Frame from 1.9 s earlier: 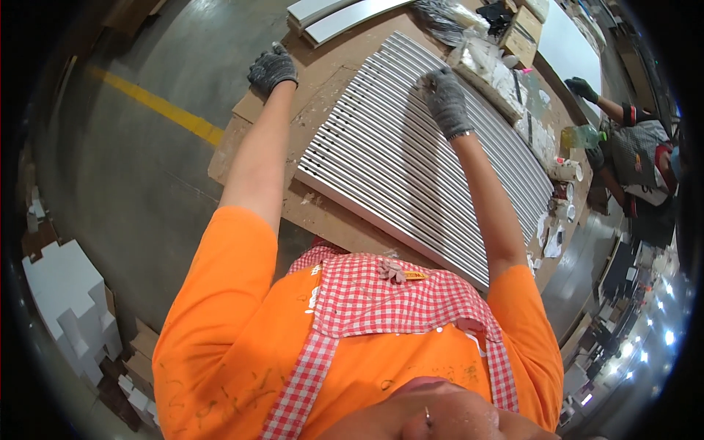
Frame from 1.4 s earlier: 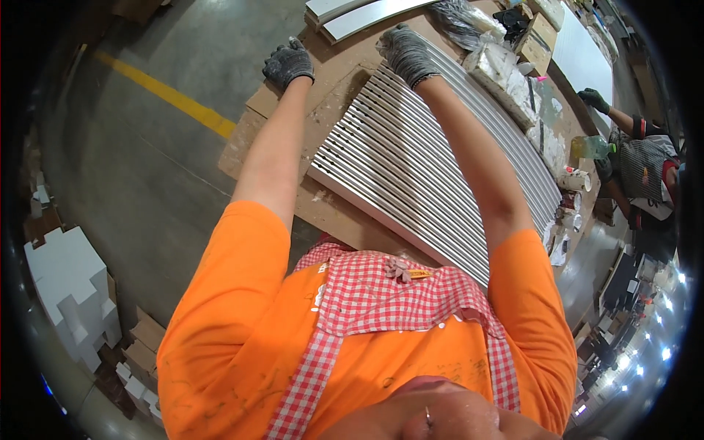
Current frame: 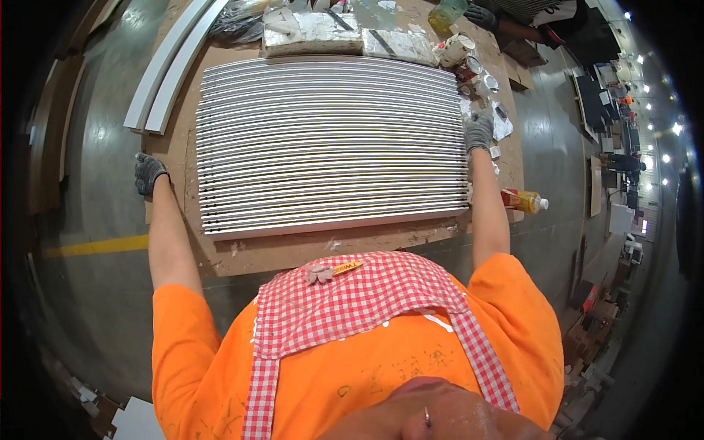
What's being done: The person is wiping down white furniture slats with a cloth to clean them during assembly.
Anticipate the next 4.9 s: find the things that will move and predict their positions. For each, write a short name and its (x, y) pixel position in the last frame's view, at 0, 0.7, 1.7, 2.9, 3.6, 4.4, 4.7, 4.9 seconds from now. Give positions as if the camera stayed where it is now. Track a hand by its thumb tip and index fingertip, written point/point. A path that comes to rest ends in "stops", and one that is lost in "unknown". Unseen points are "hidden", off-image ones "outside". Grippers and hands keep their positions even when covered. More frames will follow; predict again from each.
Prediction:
small wadded wiping cloth: (472, 118) (470, 119) (221, 109) (192, 124) (448, 126) (477, 143) (471, 140) (450, 141)
left hand: (138, 153)/(144, 166) (139, 152)/(145, 165) (141, 150)/(145, 163) (141, 148)/(149, 160) (138, 152)/(144, 165) (137, 150)/(140, 165) (125, 171)/(121, 168) (232, 229)/(193, 203)
right hand: (466, 115)/(470, 116) (461, 121)/(468, 118) (221, 116)/(220, 109) (203, 122)/(203, 119) (445, 127)/(453, 122) (470, 140)/(476, 138) (467, 141)/(474, 136) (445, 145)/(450, 136)

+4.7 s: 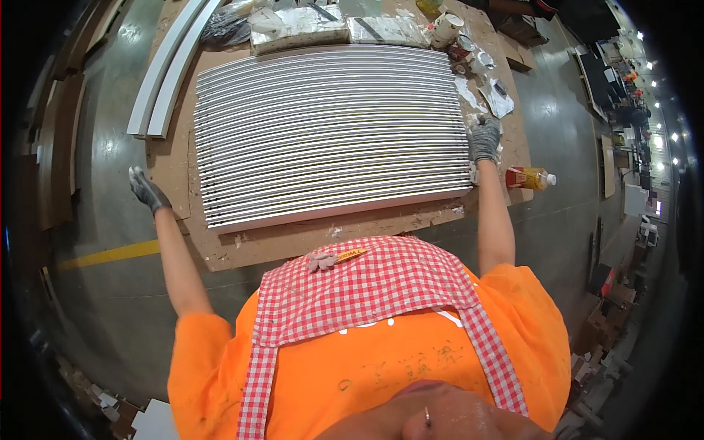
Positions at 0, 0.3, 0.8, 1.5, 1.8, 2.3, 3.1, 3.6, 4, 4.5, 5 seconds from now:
small wadded wiping cloth: (475, 122) (452, 123) (418, 119) (232, 125) (200, 133) (203, 149) (275, 148) (481, 143) (489, 154) (431, 150) (305, 153)
left hand: (136, 167)/(133, 166) (238, 216)/(200, 193) (256, 213)/(205, 195) (255, 213)/(206, 194) (255, 211)/(206, 192) (257, 210)/(205, 192) (252, 213)/(208, 194) (250, 214)/(206, 195) (247, 213)/(205, 194) stops
right hand: (471, 123)/(478, 118) (447, 127)/(452, 118) (411, 123)/(410, 110) (233, 132)/(229, 127) (205, 139)/(198, 133) (205, 148)/(202, 142) (277, 148)/(279, 147) (476, 141)/(479, 142) (478, 153)/(484, 148) (427, 158)/(430, 145) (308, 160)/(303, 153)

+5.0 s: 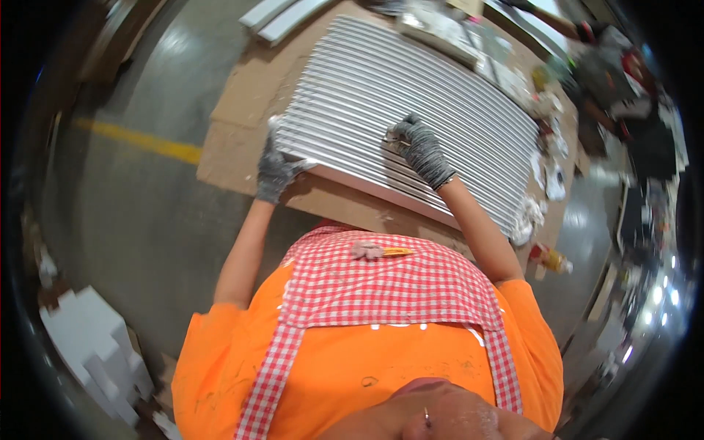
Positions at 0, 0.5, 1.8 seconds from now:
small wadded wiping cloth: (394, 136) (297, 94) (344, 148)
right hand: (393, 143)/(392, 135) (297, 102)/(296, 94) (341, 139)/(340, 133)

